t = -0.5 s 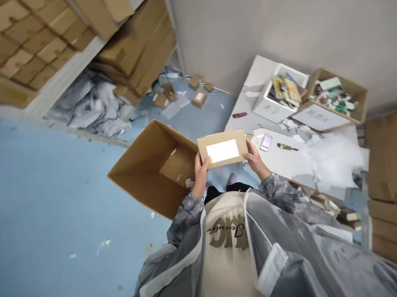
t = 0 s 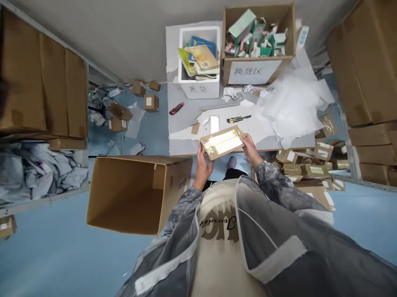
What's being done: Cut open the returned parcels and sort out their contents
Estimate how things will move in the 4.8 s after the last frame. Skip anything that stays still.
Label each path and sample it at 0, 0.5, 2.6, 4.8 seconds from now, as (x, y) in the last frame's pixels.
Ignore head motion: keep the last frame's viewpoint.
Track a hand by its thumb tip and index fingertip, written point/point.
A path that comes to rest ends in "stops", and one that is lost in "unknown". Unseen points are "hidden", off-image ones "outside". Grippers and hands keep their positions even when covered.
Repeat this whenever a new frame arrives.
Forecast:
small taped cardboard parcel with white label: (223, 143) (243, 139) (244, 139) (246, 135)
yellow and black utility knife: (238, 119) (238, 119) (241, 133) (217, 139)
left hand: (216, 160)/(206, 147) (232, 149)/(230, 139) (244, 134)/(244, 130) unknown
right hand: (240, 134)/(237, 138) (254, 139)/(255, 136) (253, 132)/(251, 135) (262, 127)/(263, 136)

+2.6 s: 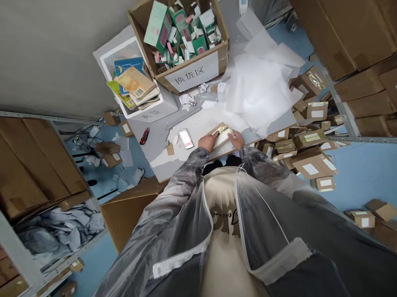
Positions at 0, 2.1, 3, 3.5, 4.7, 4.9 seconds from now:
small taped cardboard parcel with white label: (221, 139) (220, 138) (222, 137) (229, 142) (229, 137) (229, 142)
yellow and black utility knife: (215, 135) (199, 145) stops
right hand: (227, 131)/(227, 132) (232, 125)/(238, 132) (235, 134)/(241, 128) (238, 136)/(238, 132) (239, 138)/(242, 134) (240, 138)/(240, 137)

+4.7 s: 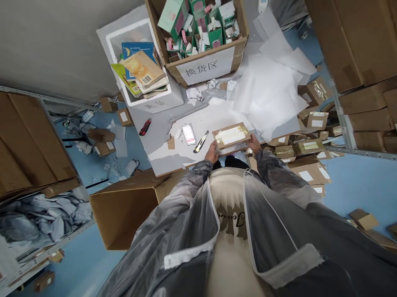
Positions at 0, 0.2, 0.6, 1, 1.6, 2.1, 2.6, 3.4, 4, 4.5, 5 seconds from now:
small taped cardboard parcel with white label: (232, 138) (232, 143) (230, 141) (224, 140) (225, 139) (224, 140) (224, 139) (223, 141) (223, 141) (222, 136) hidden
yellow and black utility knife: (201, 142) (201, 142) (205, 144) (200, 141) (222, 137) (215, 141) (205, 148) (204, 150) (212, 152) (207, 157) hidden
left hand: (221, 150)/(219, 143) (208, 152)/(206, 146) (203, 151)/(201, 147) (203, 145)/(203, 147) (220, 142)/(227, 135) (211, 146)/(219, 139) (199, 152)/(207, 145) (200, 154)/(199, 149) (210, 158)/(208, 150) (205, 164)/(203, 157) unknown
right hand: (243, 140)/(246, 137) (244, 139)/(244, 139) (241, 138)/(243, 138) (238, 134)/(238, 136) (237, 135)/(235, 134) (237, 136)/(236, 136) (238, 134)/(237, 134) (225, 141)/(223, 129) (221, 142)/(221, 132) (217, 133)/(226, 123) unknown

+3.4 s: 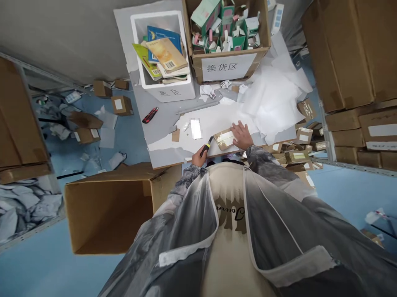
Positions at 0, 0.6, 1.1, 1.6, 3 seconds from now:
small taped cardboard parcel with white label: (228, 139) (228, 139) (228, 134) hidden (226, 130)
yellow and black utility knife: (206, 148) (212, 151) (208, 155) hidden (205, 132)
left hand: (205, 150)/(202, 145) (214, 154)/(211, 147) (208, 159)/(206, 153) unknown
right hand: (230, 139)/(230, 127) (226, 140)/(227, 131) (224, 131)/(232, 123) unknown

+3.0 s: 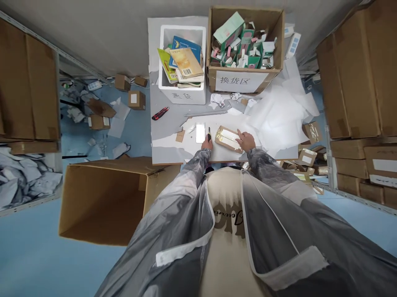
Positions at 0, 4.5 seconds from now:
small taped cardboard parcel with white label: (230, 139) (225, 119)
left hand: (211, 139)/(207, 135) (217, 117)/(216, 120)
right hand: (235, 139)/(237, 131) (237, 124)/(251, 117)

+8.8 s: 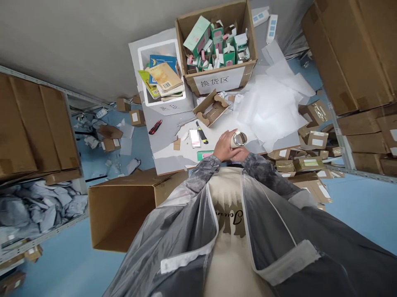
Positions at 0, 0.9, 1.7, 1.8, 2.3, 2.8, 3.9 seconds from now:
green and pink product carton: (238, 140) (218, 144) (230, 135) (228, 135) (219, 134) (224, 142) (221, 84)
white bottle with silver cap: hidden (193, 152) (215, 147) (212, 145) (192, 127) (211, 130) hidden
left hand: (247, 150)/(238, 134) (186, 137)/(195, 144) (224, 151)/(213, 135) (224, 151)/(213, 136) (198, 130)/(194, 118) (210, 136)/(210, 118) (221, 90)/(211, 68)

